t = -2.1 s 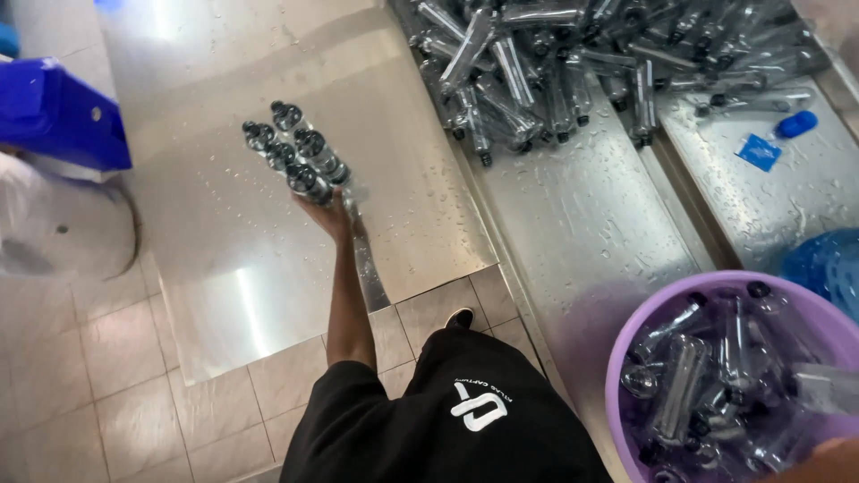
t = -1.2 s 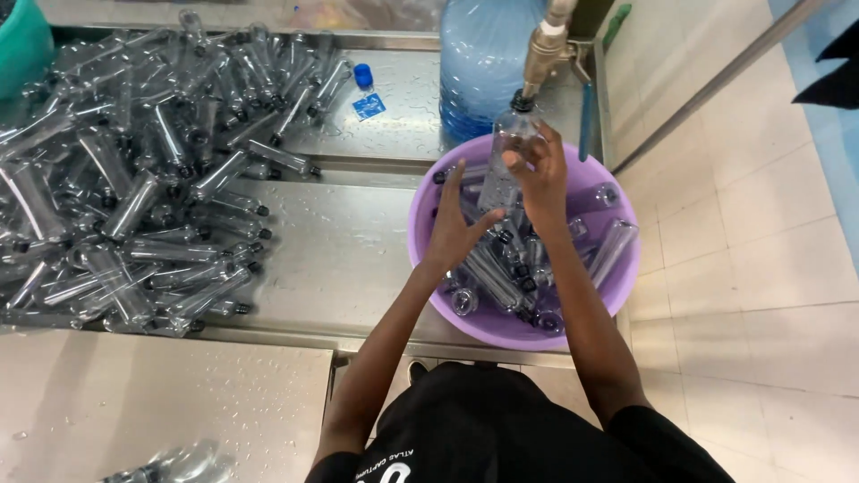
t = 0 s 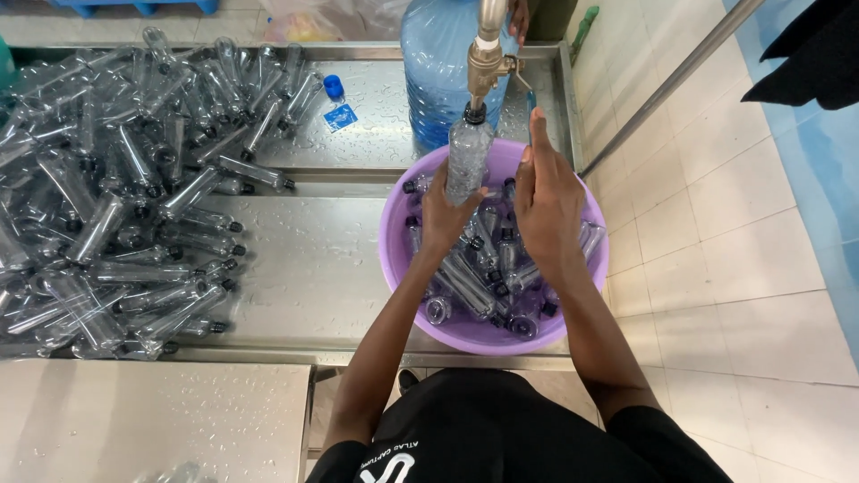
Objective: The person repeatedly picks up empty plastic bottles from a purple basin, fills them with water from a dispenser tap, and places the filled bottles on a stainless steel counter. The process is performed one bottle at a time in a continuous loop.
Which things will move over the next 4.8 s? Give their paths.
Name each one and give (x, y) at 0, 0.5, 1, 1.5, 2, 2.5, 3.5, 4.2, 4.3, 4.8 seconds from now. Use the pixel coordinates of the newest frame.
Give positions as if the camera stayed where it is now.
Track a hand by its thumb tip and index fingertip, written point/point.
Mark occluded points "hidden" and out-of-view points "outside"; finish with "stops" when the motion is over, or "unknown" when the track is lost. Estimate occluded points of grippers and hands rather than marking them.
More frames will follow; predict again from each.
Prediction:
clear plastic bottle with black neck: (466, 158) (465, 159) (469, 157) (461, 167) (274, 286) (141, 475) (164, 481) stops
clear plastic bottle with black neck: (511, 197) (517, 206) (535, 167) (520, 167) (484, 161) (486, 163) (481, 159) (471, 157) (473, 159) (468, 154)
left hand: (489, 189)/(453, 155) (487, 187)/(452, 153) (486, 189)/(455, 156) (471, 201)/(441, 168) (328, 278)/(294, 275) (211, 425)/(176, 453) (464, 239)/(421, 196) (492, 200)/(455, 172) (493, 199)/(455, 171) (490, 193)/(451, 164)
right hand: (531, 156)/(536, 116) (504, 214)/(530, 195) (525, 204)/(560, 157) (523, 206)/(542, 160) (476, 199)/(508, 150) (488, 179)/(514, 151) (468, 193)/(515, 147) (548, 211)/(554, 190) (543, 214)/(547, 197) (545, 220)/(558, 205)

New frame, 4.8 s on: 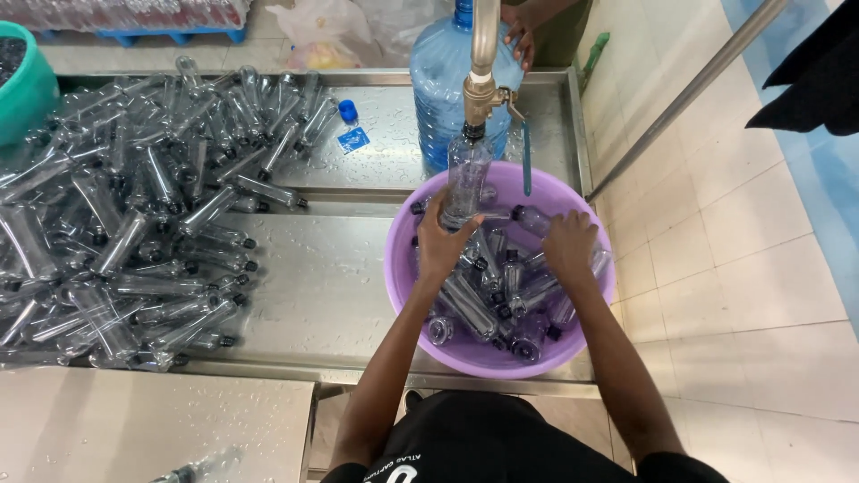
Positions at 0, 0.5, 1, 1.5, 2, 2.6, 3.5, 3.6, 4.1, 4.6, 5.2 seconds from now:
clear plastic bottle with black neck: (511, 278) (495, 296) (498, 290) (521, 274) (563, 245) (597, 198) stops
clear plastic bottle with black neck: (544, 224) (537, 266) stops
right hand: (547, 242)/(559, 227) (492, 300)/(503, 288) (502, 291)/(506, 283) (525, 280)/(528, 273) (583, 252)/(532, 231) (647, 195)/(560, 189) (650, 190)/(564, 185) (650, 191)/(563, 185) (649, 195)/(561, 185) stops

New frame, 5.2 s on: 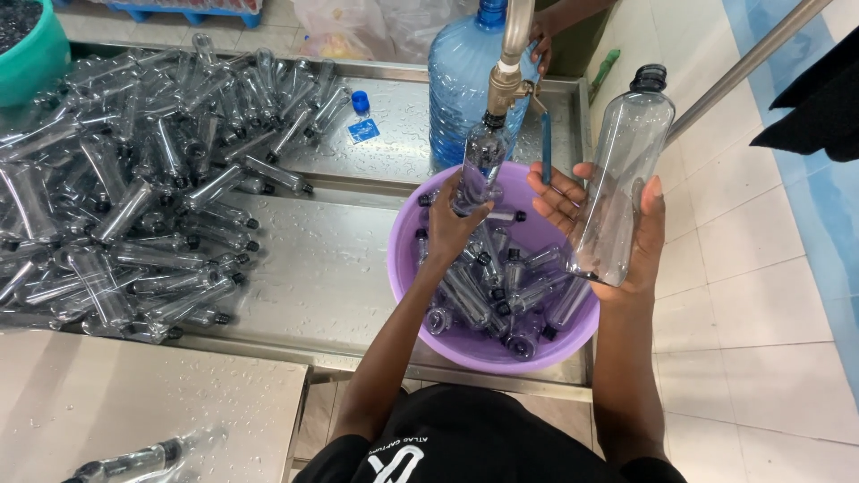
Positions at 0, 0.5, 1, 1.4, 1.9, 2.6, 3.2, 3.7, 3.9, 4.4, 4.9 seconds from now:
clear plastic bottle with black neck: (621, 178) (620, 179) (622, 176) (621, 173) (618, 163) (588, 129) stops
right hand: (663, 184)/(579, 169) (655, 188)/(575, 169) (648, 190)/(573, 164) (639, 190)/(570, 162) (626, 182)/(574, 153) (542, 163)/(566, 134) (543, 160)/(561, 139) (544, 158)/(559, 140) (544, 162)/(558, 144) (540, 166)/(560, 142) (538, 166)/(558, 142)

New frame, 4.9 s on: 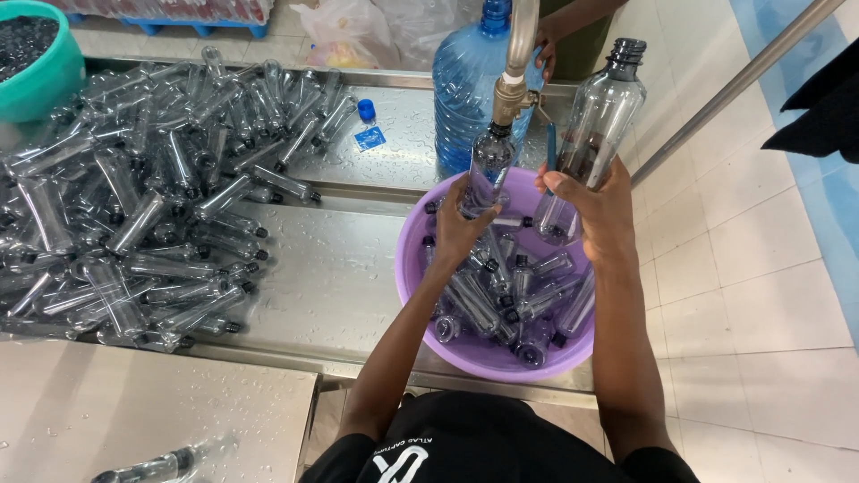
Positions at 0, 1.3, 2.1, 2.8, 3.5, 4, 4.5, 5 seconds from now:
clear plastic bottle with black neck: (490, 170) (489, 170) (490, 172) (486, 179) (370, 260) (249, 455) outside outside
clear plastic bottle with black neck: (591, 142) (589, 143) (591, 144) (574, 182) (507, 198) (510, 190) stops
left hand: (499, 209)/(471, 174) (501, 211)/(472, 175) (501, 214)/(472, 180) (496, 218)/(468, 184) (405, 286)/(373, 262) (272, 434)/(247, 452) outside (275, 407)/(216, 434)
right hand: (545, 176)/(565, 151) (550, 175)/(567, 153) (552, 176)/(567, 151) (560, 197)/(578, 173) (505, 205)/(522, 178) (507, 194)/(520, 181) unknown

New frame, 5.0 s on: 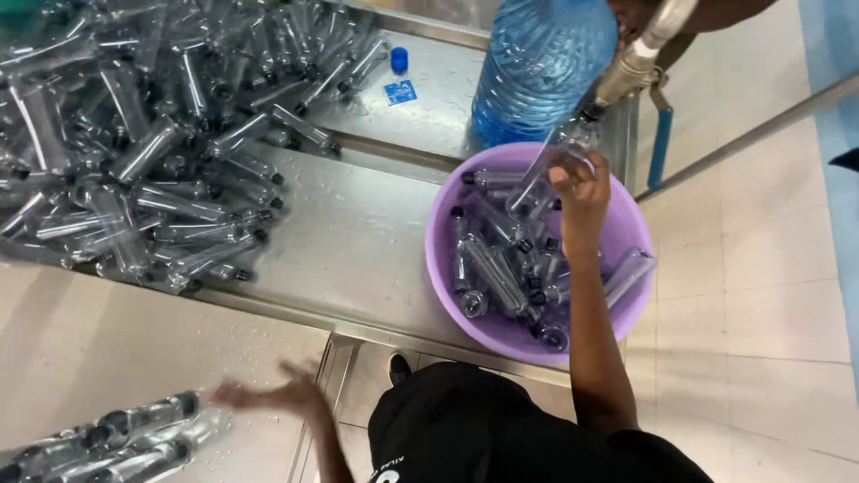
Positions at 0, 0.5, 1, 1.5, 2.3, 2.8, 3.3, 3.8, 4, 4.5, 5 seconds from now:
clear plastic bottle with black neck: (557, 164) (554, 158) (547, 158) (544, 162) (542, 156) (541, 156) (542, 160) (541, 158) (538, 161) (529, 164) (481, 179)
clear plastic bottle with black neck: hidden hidden hidden hidden (504, 246) (613, 238) (612, 268) (613, 212) (610, 193) (610, 180) (573, 168)
left hand: (285, 361)/(223, 382) (559, 207)/(538, 154) (554, 202)/(532, 148) (554, 203)/(525, 156) (554, 197)/(524, 151) (556, 196)/(526, 151) (551, 204)/(523, 162) (552, 204)/(522, 162) (547, 204)/(518, 159) (534, 207)/(511, 161) (492, 222)/(463, 181)
right hand: (552, 173)/(577, 152) (646, 167)/(637, 143) (650, 151)/(659, 108) (608, 219)/(616, 197) (515, 227)/(506, 219) (599, 264)/(621, 222) (634, 247)/(635, 230) (602, 228)/(646, 192) (599, 213)/(636, 179) (603, 198)/(635, 159) (563, 189)/(595, 150)

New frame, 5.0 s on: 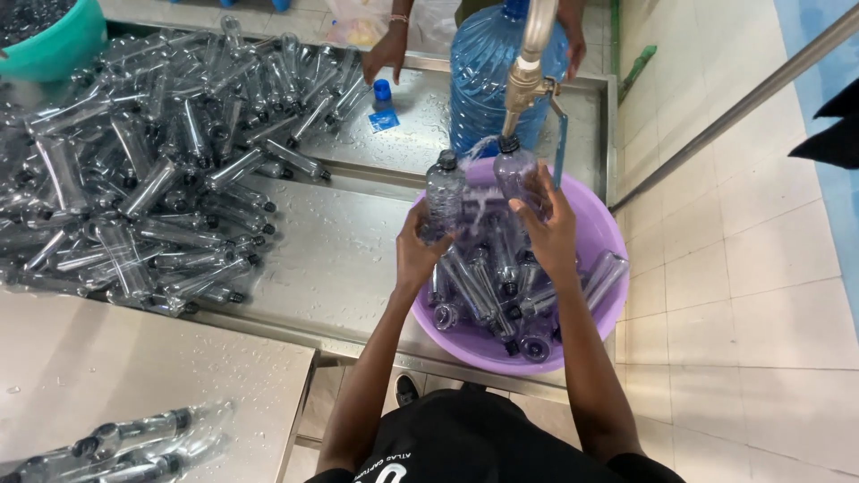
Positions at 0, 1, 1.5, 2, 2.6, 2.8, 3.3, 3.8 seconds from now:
clear plastic bottle with black neck: (124, 479) (124, 479) (124, 479) outside hidden hidden hidden hidden
clear plastic bottle with black neck: (442, 197) (192, 482) (162, 455) (128, 450) hidden hidden hidden hidden
clear plastic bottle with black neck: (519, 181) hidden hidden (525, 196) (513, 192) (509, 196) (501, 183) (500, 178)
clear plastic bottle with black neck: (600, 283) (600, 283) (600, 283) (600, 283) (600, 283) (600, 283) (600, 283) (614, 293)
left hand: (454, 238)/(426, 200) (214, 458)/outside (185, 419)/outside (148, 415)/outside (239, 360)/(193, 420) (408, 274)/(355, 251) (518, 222)/(489, 185) (518, 214)/(488, 183)

